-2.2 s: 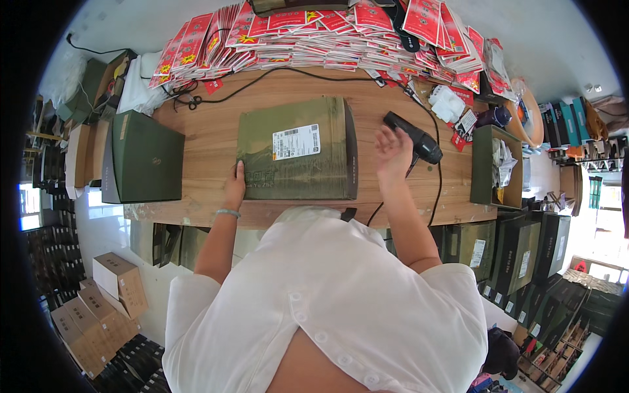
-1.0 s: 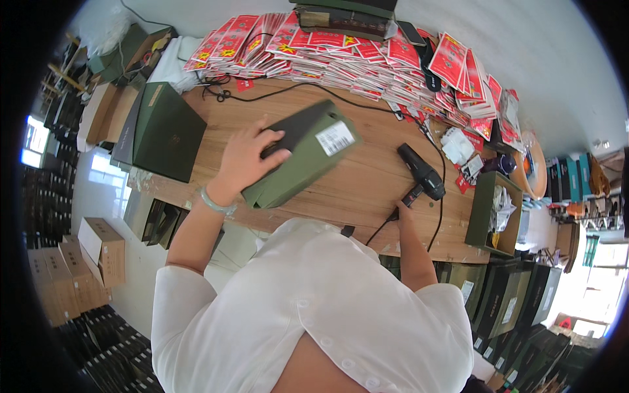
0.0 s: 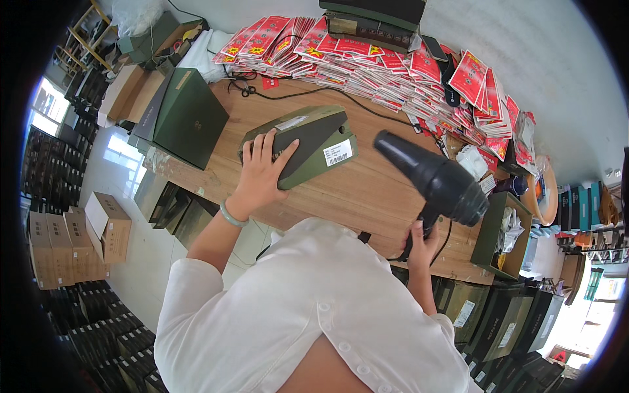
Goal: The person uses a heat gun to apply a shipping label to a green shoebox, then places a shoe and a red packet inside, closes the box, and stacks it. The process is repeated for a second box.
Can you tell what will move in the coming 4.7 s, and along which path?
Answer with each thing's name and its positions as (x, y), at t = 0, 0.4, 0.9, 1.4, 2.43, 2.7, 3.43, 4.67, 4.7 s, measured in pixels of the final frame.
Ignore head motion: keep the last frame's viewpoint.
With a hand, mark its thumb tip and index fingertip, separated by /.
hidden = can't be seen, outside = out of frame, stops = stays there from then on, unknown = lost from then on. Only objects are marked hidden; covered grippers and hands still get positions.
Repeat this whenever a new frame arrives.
black hair dryer (heat gun): (439, 183) (407, 181) (393, 171) (385, 168) (394, 175) (390, 179) (394, 178) (399, 165) (399, 164)
small white barcode label: (338, 152) (330, 146) (329, 142) (329, 145) (329, 141) stops
left hand: (285, 191)/(297, 142) (285, 181)/(286, 128) (281, 167)/(280, 116) (282, 168)/(281, 117) (280, 165)/(283, 118) (280, 164)/(284, 118) (284, 152)/(277, 115) (284, 150)/(270, 109) (283, 150)/(270, 109)
right hand: (416, 219)/(417, 224) (397, 222)/(399, 219) (406, 211)/(394, 205) (376, 214)/(395, 193) (380, 220)/(394, 204) (379, 224)/(392, 210) (379, 223)/(391, 213) (380, 211)/(395, 197) (381, 210)/(396, 196)

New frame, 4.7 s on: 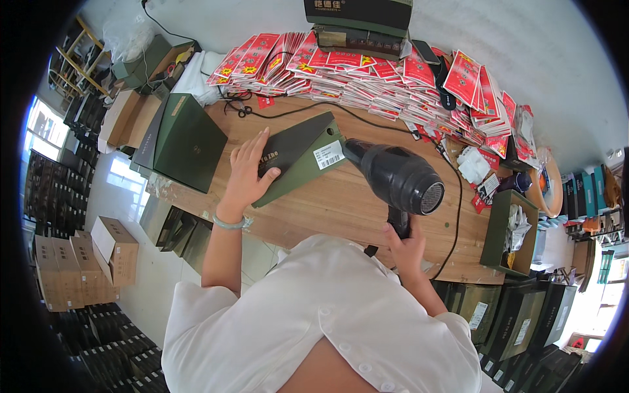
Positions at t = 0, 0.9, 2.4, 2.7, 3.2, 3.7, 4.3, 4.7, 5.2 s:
black hair dryer (heat gun): (398, 177) (391, 165) (375, 192) (387, 187) (401, 170) (394, 160) (370, 172) (378, 182) (387, 180)
right hand: (384, 223)/(398, 207) (382, 214)/(396, 200) (372, 238)/(385, 224) (381, 235)/(393, 217) (389, 217)/(397, 207) (386, 210)/(396, 199) (366, 220)/(382, 204) (370, 229)/(384, 214) (377, 230)/(389, 218)

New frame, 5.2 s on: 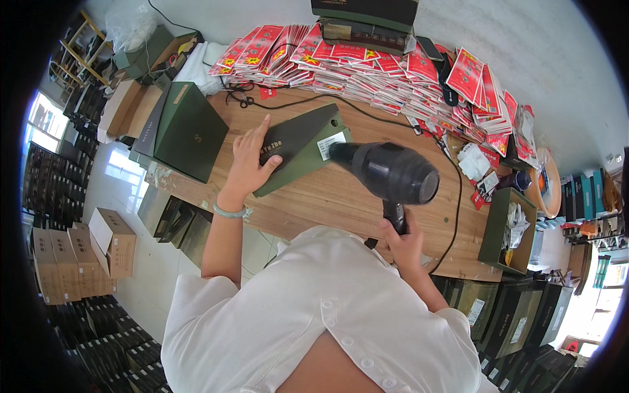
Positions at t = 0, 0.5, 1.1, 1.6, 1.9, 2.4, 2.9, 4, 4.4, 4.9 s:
green shoebox with large shipping label: (298, 146) (298, 146) (297, 144) (297, 144) (297, 146) (297, 146) (297, 146) (304, 146) (299, 162) (305, 200)
black hair dryer (heat gun): (390, 171) (386, 177) (397, 160) (391, 154) (395, 155) (386, 157) (398, 169) (431, 144) (432, 170) (429, 174)
small white barcode label: (329, 145) (333, 145) (328, 146) (327, 146) (332, 146) (331, 145) (330, 145) (331, 147) (328, 160) (344, 201)
left hand: (284, 159)/(267, 117) (283, 158)/(266, 117) (283, 157)/(266, 116) (282, 156)/(265, 115) (282, 157)/(266, 116) (282, 157)/(265, 117) (282, 156)/(265, 116) (289, 189)/(284, 127) (278, 207)/(285, 153) (295, 243)/(310, 199)
right hand: (379, 221)/(391, 209) (380, 227)/(392, 214) (389, 208)/(401, 196) (384, 204)/(398, 188) (382, 202)/(398, 187) (378, 208)/(392, 192) (387, 217)/(399, 203) (423, 172)/(421, 181) (430, 185)/(423, 193) (363, 189)/(364, 179)

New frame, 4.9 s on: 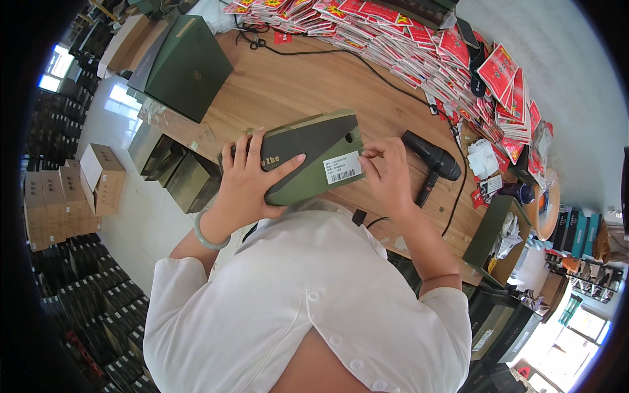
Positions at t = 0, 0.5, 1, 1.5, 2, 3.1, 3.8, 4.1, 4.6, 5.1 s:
green shoebox with large shipping label: (298, 159) (293, 157) (293, 157) (294, 157) (295, 159) (337, 94) (342, 62) stops
small white barcode label: (342, 167) (341, 164) (341, 164) (343, 165) (342, 170) (389, 154) (323, 128) (276, 114) (248, 116) (235, 101)
green and black shoebox: (183, 67) (183, 67) (183, 67) (183, 67) (183, 67) (183, 67) (178, 65) (184, 68) (209, 99) (212, 95)
left hand: (279, 204)/(304, 159) (280, 198)/(301, 155) (280, 199)/(302, 153) (281, 199)/(303, 152) (283, 199)/(306, 155) (332, 118)/(343, 66) (178, 71)/(164, 39) (177, 90)/(179, 40) (189, 131)/(203, 74) (197, 129)/(214, 90)
right hand: (366, 159)/(369, 148) (360, 154)/(361, 143) (359, 153)/(356, 141) (359, 156)/(362, 152) (361, 173)/(363, 168) (387, 161)/(410, 150) (315, 137)/(339, 126) (268, 124)/(296, 106) (247, 124)/(264, 106) (244, 111)/(254, 89)

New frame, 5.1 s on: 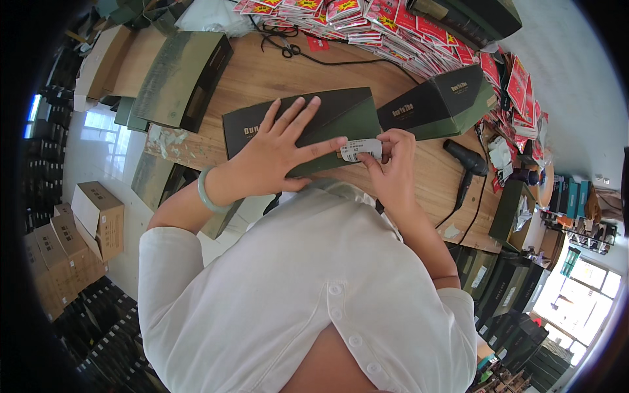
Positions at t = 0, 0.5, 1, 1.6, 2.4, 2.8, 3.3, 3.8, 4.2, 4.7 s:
small white barcode label: (361, 149) (358, 147) (354, 147) (353, 144) (356, 145) (345, 146) (351, 145) (354, 144) (356, 137) hidden
green and black shoebox: (303, 133) (300, 131) (301, 131) (302, 129) (303, 134) (299, 137) (299, 138) (300, 152) (307, 140) (312, 210)
left hand: (306, 181)/(343, 140) (311, 177)/(346, 156) (316, 173)/(357, 159) (315, 176)/(337, 149) (316, 175)/(329, 149) (309, 170)/(316, 155) (313, 169)/(317, 155) (303, 153)/(308, 138) (222, 136)/(226, 122) (266, 233)/(281, 227)
right hand: (361, 156)/(381, 137) (363, 153)/(377, 135) (366, 139)/(373, 133) (361, 147)/(402, 102) (383, 126)/(428, 103) (334, 94)/(377, 63) (348, 78)/(386, 56) (390, 82)/(394, 64) (389, 101)/(356, 102) (383, 194)/(351, 204)

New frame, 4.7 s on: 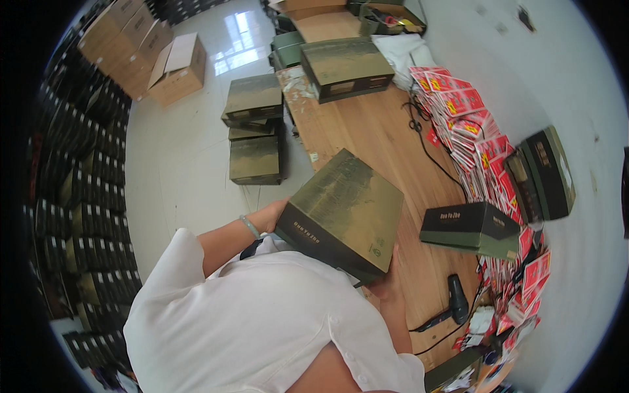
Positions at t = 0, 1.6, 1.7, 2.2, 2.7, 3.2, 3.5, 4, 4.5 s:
small white barcode label: hidden (386, 142) (389, 137) (375, 155) hidden hidden hidden hidden hidden
green and black shoebox: (342, 216) (390, 101) (397, 97) (395, 105) (364, 109) (372, 117) (373, 116) (364, 97) (355, 61)
green and black shoebox: (346, 68) (346, 68) (346, 68) (346, 68) (347, 71) (351, 71) (352, 72) (341, 58) (332, 31)
left hand: (297, 196)/(307, 207) (281, 163)/(286, 170) (279, 157)/(283, 164) (284, 129)/(289, 136) (303, 51)/(294, 62) (309, 51)/(314, 62) (307, 53)/(310, 60) (299, 41)/(300, 48) (305, 33)/(291, 35)
right hand: (399, 247)/(370, 238) (402, 125)/(391, 134) (409, 117)/(401, 123) (415, 145)/(410, 146) (362, 159)/(367, 163) (361, 165)/(364, 170) (365, 165)/(366, 169) (349, 141)/(354, 149) (343, 90)/(356, 103)

